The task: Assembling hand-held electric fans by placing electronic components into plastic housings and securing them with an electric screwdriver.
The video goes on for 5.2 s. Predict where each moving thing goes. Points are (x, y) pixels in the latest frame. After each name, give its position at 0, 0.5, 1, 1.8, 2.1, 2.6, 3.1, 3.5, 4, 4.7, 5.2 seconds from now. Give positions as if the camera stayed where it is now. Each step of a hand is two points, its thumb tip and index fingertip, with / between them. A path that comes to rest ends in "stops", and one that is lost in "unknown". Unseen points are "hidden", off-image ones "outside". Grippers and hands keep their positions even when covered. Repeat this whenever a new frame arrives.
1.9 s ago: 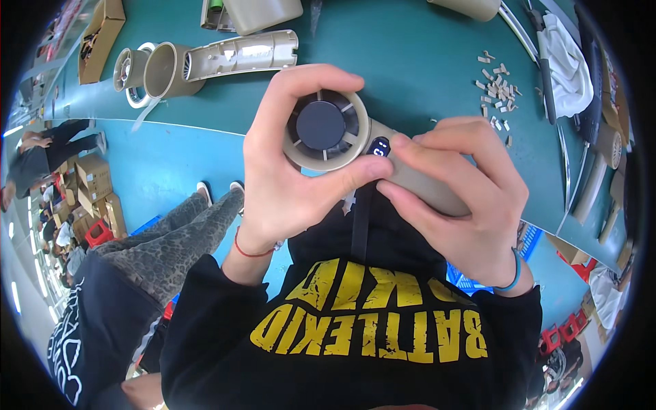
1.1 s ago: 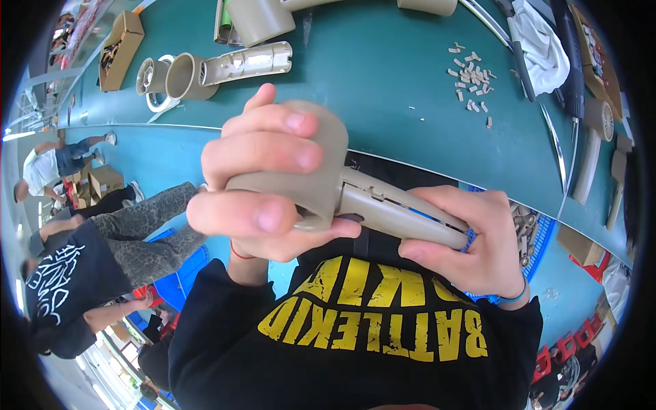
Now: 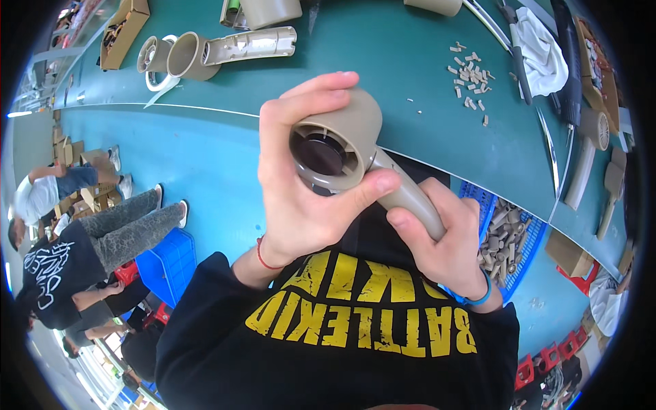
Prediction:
beige handheld fan body with battery: (357, 159) (372, 147) (373, 140) (376, 152) (374, 162) (374, 239) (408, 278) (445, 308) (419, 298) (394, 266) (393, 265)
beige handle cover with display window: (405, 205) (415, 205) (413, 186) (400, 225) (405, 224) (422, 240) (434, 237) (463, 271) (439, 256) (410, 223) (411, 222)
left hand: (402, 192)/(336, 91) (413, 186)/(339, 67) (418, 187)/(338, 57) (403, 194)/(335, 68) (400, 218)/(330, 82) (326, 209)/(398, 195) (423, 272)/(436, 274) (455, 298)/(461, 295) (438, 279)/(442, 285) (405, 243)/(417, 249) (406, 240)/(419, 249)
right hand: (385, 219)/(405, 207) (398, 211)/(397, 173) (406, 197)/(396, 166) (414, 195)/(382, 204) (416, 201)/(387, 209) (438, 191)/(409, 235) (465, 174)/(435, 197) (493, 218)/(462, 238) (463, 198)/(435, 226) (436, 170)/(402, 192) (436, 171)/(402, 190)

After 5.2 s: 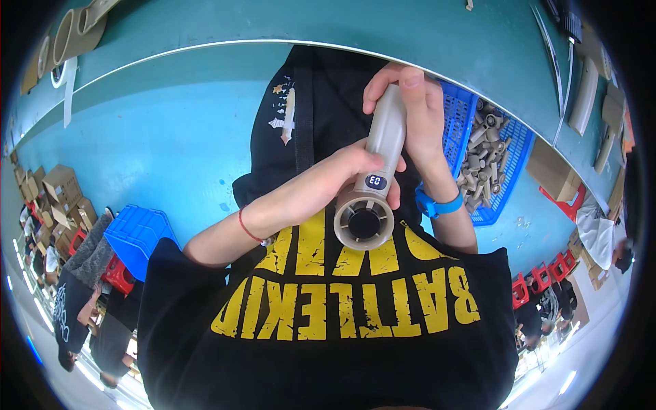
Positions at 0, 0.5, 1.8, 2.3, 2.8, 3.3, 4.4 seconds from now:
beige handheld fan body with battery: (371, 195) (371, 197) (355, 201) (357, 203) (340, 200) (336, 207) (381, 241)
beige handle cover with display window: (386, 136) (386, 137) (359, 145) (344, 149) (309, 135) (330, 196) hidden
left hand: (383, 161)/(402, 170) (382, 164)/(401, 168) (358, 83)/(386, 137) (321, 70)/(364, 103) (247, 59)/(315, 94) (243, 156)/(343, 225) (393, 282)/(402, 245)
right hand: (412, 66)/(368, 98) (412, 67)/(369, 97) (421, 99)/(354, 82) (374, 262)/(381, 128) (390, 248)/(370, 125) (357, 265)/(352, 175) (350, 221)/(331, 173)

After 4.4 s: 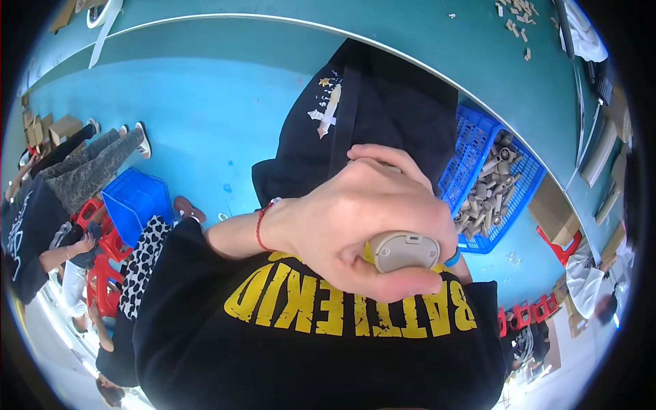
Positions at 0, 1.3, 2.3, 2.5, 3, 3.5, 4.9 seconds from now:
beige handheld fan body with battery: (405, 251) (410, 214) (400, 226) (381, 209) (368, 202) (366, 204) (379, 199)
beige handle cover with display window: hidden (416, 217) (412, 229) (409, 214) (396, 211) (392, 208) (405, 213)
left hand: (421, 288)/(431, 257) (406, 251)/(420, 176) (379, 261)/(377, 217) (368, 244)/(377, 196) (372, 220)/(370, 193) (370, 212)/(367, 197) (383, 180)/(387, 178)
right hand: (369, 227)/(361, 179) (420, 233)/(402, 177) (408, 243)/(416, 213) (412, 231)/(422, 198) (400, 225)/(406, 202) (390, 224)/(398, 210) (379, 227)/(399, 186)

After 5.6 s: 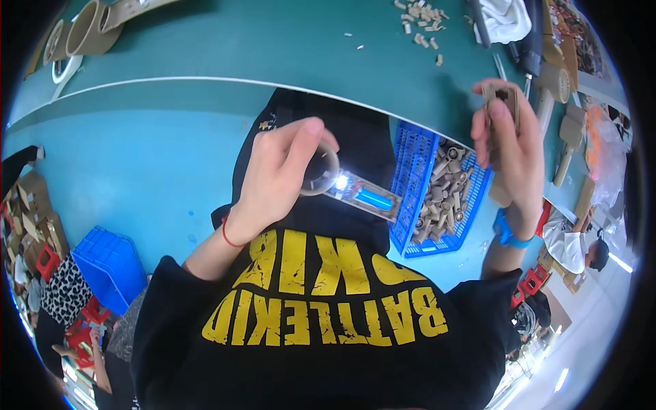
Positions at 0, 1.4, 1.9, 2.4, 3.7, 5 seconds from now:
beige handheld fan body with battery: (336, 180) (335, 173) (320, 172) (308, 178) (325, 171) (306, 178)
beige handle cover with display window: (500, 118) (444, 162) (378, 182) (372, 194) (374, 189) (352, 193)
left hand: (315, 123)/(329, 152) (271, 115)/(319, 138) (270, 123)/(319, 139) (338, 173)/(329, 151) (335, 188)/(343, 142) (332, 209)/(305, 126)
right hand: (495, 103)/(475, 88) (423, 203)/(435, 140) (371, 203)/(366, 159) (357, 208)/(353, 162) (369, 207)/(385, 175) (346, 203)/(349, 206)

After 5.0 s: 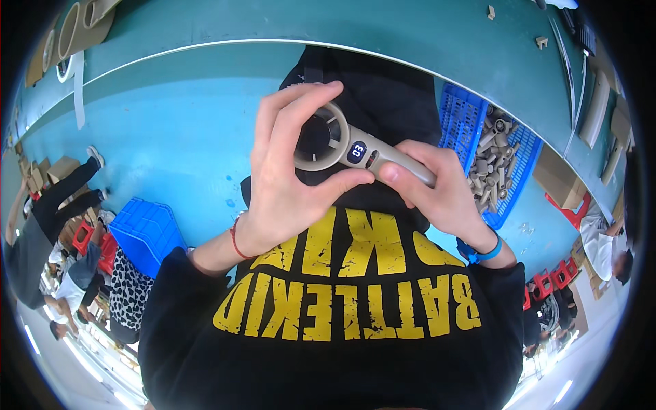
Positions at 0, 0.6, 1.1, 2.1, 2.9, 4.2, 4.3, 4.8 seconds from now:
beige handheld fan body with battery: (340, 143) (348, 129) (360, 131) (352, 147) (353, 144) (356, 193) (352, 179) (358, 173)
beige handle cover with display window: (390, 162) (399, 167) (403, 173) (402, 164) (418, 158) (414, 197) (407, 189) (411, 182)
left hand: (368, 179)/(336, 88) (369, 175)/(317, 60) (384, 179)/(327, 69) (346, 129)/(336, 104) (341, 166)/(319, 87) (358, 220)/(363, 140) (354, 217)/(360, 135) (366, 210)/(348, 108)
right hand: (383, 172)/(387, 175) (414, 183)/(381, 166) (420, 172)/(381, 190) (469, 135)/(385, 140) (484, 124)/(404, 130) (390, 233)/(386, 176) (384, 229)/(382, 169) (381, 223)/(397, 155)

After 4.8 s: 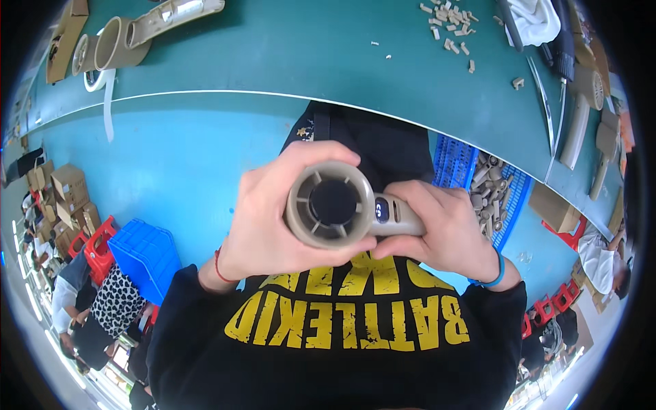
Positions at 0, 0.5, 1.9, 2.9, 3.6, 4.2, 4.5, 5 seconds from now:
beige handheld fan body with battery: (354, 207) (319, 162) (296, 150) (303, 147) (287, 159) (301, 142) (306, 146) (309, 165)
beige handle cover with display window: (402, 214) (597, 155) (508, 99) (508, 99) (505, 104) (419, 174) (416, 171) (405, 180)
left hand: (360, 240)/(345, 149) (302, 202)/(301, 55) (307, 201)/(252, 48) (320, 209)/(276, 66) (300, 217)/(225, 79) (325, 201)/(266, 53) (334, 208)/(286, 58) (340, 207)/(285, 88)
right hand: (375, 253)/(390, 190) (542, 176)/(562, 112) (442, 197)/(433, 188) (391, 175)/(395, 156) (507, 124)/(513, 92) (425, 209)/(449, 135) (417, 206)/(425, 137) (394, 216)/(402, 151)

